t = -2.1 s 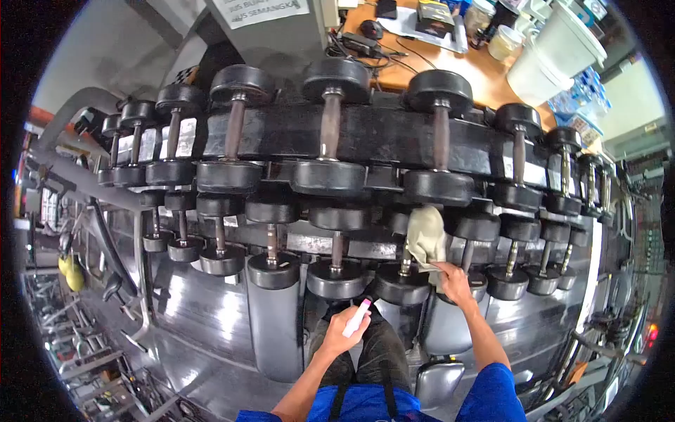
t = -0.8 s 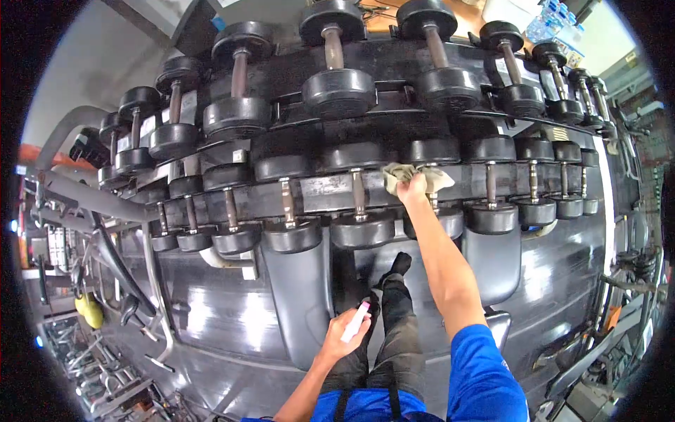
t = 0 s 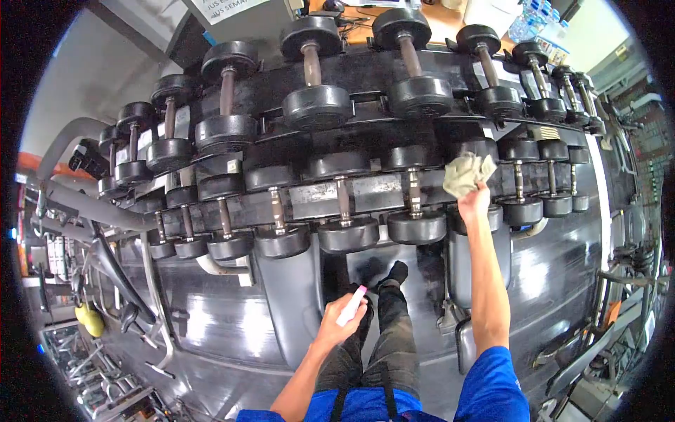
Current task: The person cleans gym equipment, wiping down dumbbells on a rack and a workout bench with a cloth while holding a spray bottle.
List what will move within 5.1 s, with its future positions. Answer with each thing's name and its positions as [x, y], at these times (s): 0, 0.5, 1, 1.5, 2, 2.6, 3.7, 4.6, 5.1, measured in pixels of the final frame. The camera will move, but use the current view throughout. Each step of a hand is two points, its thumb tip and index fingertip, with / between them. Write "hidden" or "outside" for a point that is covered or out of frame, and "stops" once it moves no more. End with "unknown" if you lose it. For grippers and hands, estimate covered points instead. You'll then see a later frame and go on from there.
beige cleaning cloth: [467, 174] [477, 234] [477, 222] [414, 186] [405, 197] [420, 204] [391, 192] [409, 202] [416, 198]
spray bottle with white and pink head: [351, 307] [394, 251] [407, 230] [405, 249] [396, 264] [394, 270] [379, 277] [384, 281] [397, 278]
left hand: [365, 307]/[363, 303] [401, 254]/[400, 250] [414, 231]/[410, 229] [413, 248]/[410, 245] [405, 261]/[403, 258] [404, 268]/[403, 263] [391, 274]/[389, 270] [395, 277]/[394, 274] [407, 276]/[406, 271]
right hand: [478, 178]/[472, 171] [497, 249]/[490, 238] [492, 228]/[486, 219] [418, 208]/[406, 201] [400, 198]/[393, 193] [434, 206]/[426, 205] [383, 214]/[389, 212] [423, 205]/[422, 203] [434, 205]/[431, 204]

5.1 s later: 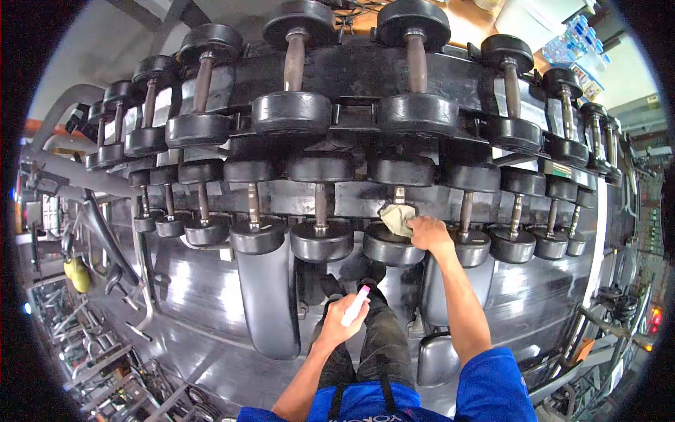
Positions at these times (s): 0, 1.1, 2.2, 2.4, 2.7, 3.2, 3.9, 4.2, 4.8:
beige cleaning cloth: [398, 218] [442, 263] [447, 350] [440, 355] [440, 306] [375, 241] [415, 254] [417, 245] [382, 232]
spray bottle with white and pink head: [355, 307] [346, 317] [361, 321] [358, 319] [354, 310] [348, 325] [343, 327] [343, 333] [334, 331]
left hand: [367, 307]/[366, 302] [358, 317]/[357, 314] [367, 326]/[369, 320] [366, 323]/[365, 317] [360, 313]/[362, 309] [359, 325]/[358, 322] [354, 326]/[355, 322] [355, 333]/[355, 328] [346, 330]/[345, 326]
right hand: [415, 230]/[413, 227] [469, 266]/[462, 260] [466, 366]/[474, 356] [458, 363]/[473, 347] [438, 314]/[458, 302] [353, 267]/[347, 255] [421, 267]/[432, 247] [418, 259]/[426, 245] [358, 259]/[358, 251]

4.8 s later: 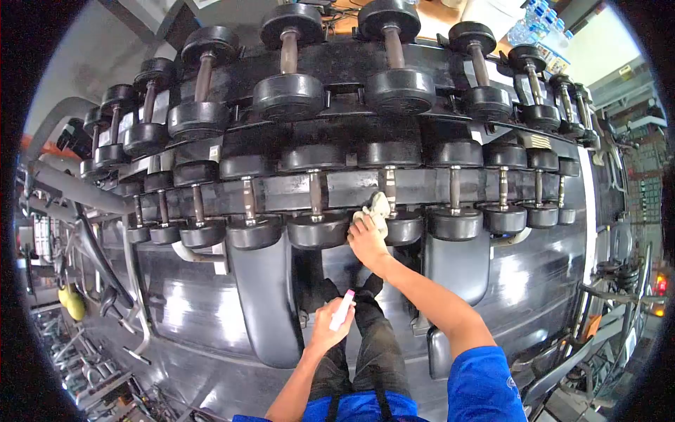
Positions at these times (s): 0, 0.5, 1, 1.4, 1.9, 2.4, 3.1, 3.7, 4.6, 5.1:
beige cleaning cloth: [377, 213] [423, 238] [384, 224] [376, 225] [418, 240] [403, 248] [355, 237] [383, 271] [393, 261] [441, 312]
spray bottle with white and pink head: [342, 311] [356, 311] [359, 310] [356, 308] [348, 304] [343, 312] [321, 319] [338, 320] [347, 323] [334, 344]
left hand: [353, 309]/[352, 305] [368, 308]/[367, 303] [371, 309]/[370, 305] [369, 305]/[369, 300] [362, 302]/[361, 297] [358, 310]/[358, 306] [336, 317]/[337, 313] [349, 319]/[350, 315] [361, 324]/[361, 319] [351, 346]/[352, 341]
right hand: [356, 242]/[355, 235] [422, 240]/[427, 228] [369, 252]/[363, 245] [369, 255]/[363, 246] [419, 237]/[415, 231] [395, 263]/[401, 249] [372, 233]/[367, 230] [397, 256]/[388, 252] [406, 262]/[401, 255] [459, 316]/[447, 300]

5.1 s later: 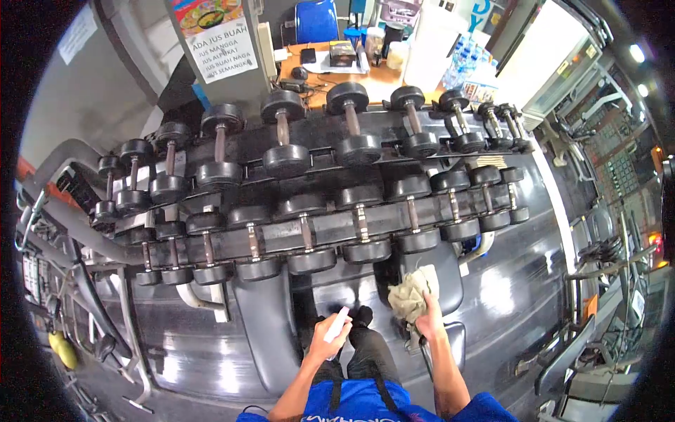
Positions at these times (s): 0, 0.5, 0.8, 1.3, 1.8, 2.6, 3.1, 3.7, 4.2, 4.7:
beige cleaning cloth: [412, 293] [434, 330] [440, 310] [477, 259] [477, 160] [455, 100] [411, 85] [406, 83] [413, 85] [404, 89]
spray bottle with white and pink head: [336, 326] [342, 342] [363, 325] [406, 274] [414, 134] [401, 98] [417, 132] stops
left hand: [350, 325]/[349, 322] [356, 345]/[356, 339] [380, 328]/[379, 323] [423, 266]/[421, 265] [427, 125]/[423, 128] [413, 91]/[409, 94] [427, 134]/[424, 127] stops
right hand: [426, 292]/[415, 285] [447, 328]/[441, 315] [441, 320]/[439, 303] [477, 265]/[475, 258] [478, 163]/[475, 162] [453, 99]/[453, 101] [420, 97]/[413, 86] [391, 95]/[386, 92] [426, 92]/[421, 82] [414, 88]/[405, 86]

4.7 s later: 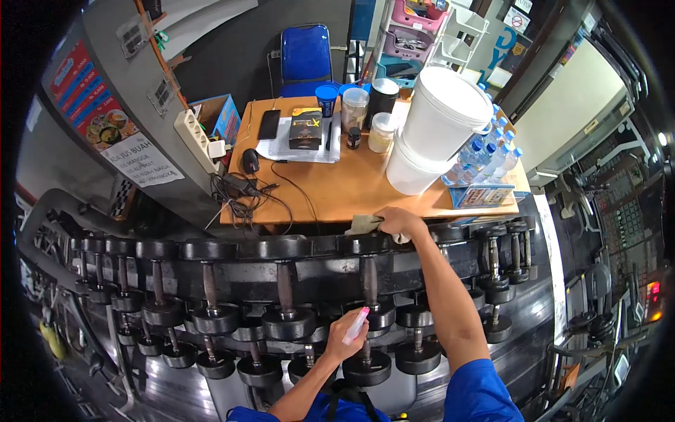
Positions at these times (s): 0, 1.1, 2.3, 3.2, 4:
beige cleaning cloth: [369, 225] [406, 255] [376, 281] [401, 270] [443, 287]
right hand: [383, 227]/[374, 215] [400, 260]/[405, 262] [388, 278]/[373, 271] [414, 272]/[406, 264] [450, 298]/[444, 287]

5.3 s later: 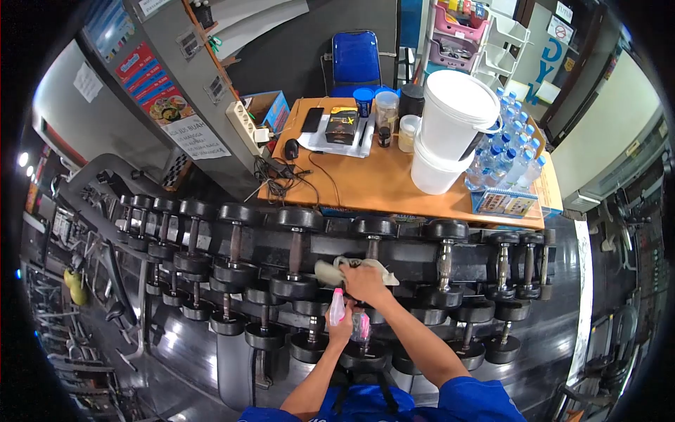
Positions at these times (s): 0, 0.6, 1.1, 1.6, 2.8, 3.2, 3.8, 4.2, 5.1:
beige cleaning cloth: [353, 272] [389, 262] [341, 261] [353, 275] [379, 279] [429, 336] [378, 301] [362, 301] [362, 303]
spray bottle with white and pink head: [344, 315] [343, 314] [344, 315] [344, 314] [328, 344] [330, 327] [323, 330] [314, 345] [312, 353]
left hand: [351, 302]/[351, 301] [353, 301]/[353, 303] [351, 303]/[352, 303] [351, 304]/[353, 305] [339, 339]/[339, 338] [344, 324]/[342, 322] [337, 326]/[335, 324] [327, 339]/[326, 340] [324, 348]/[323, 348]
right hand: [347, 278]/[346, 270] [402, 270]/[399, 255] [361, 278]/[359, 261] [372, 284]/[368, 271] [400, 293]/[399, 275] [441, 346]/[449, 333] [368, 323]/[374, 309] [371, 310]/[376, 300] [378, 317]/[381, 301]

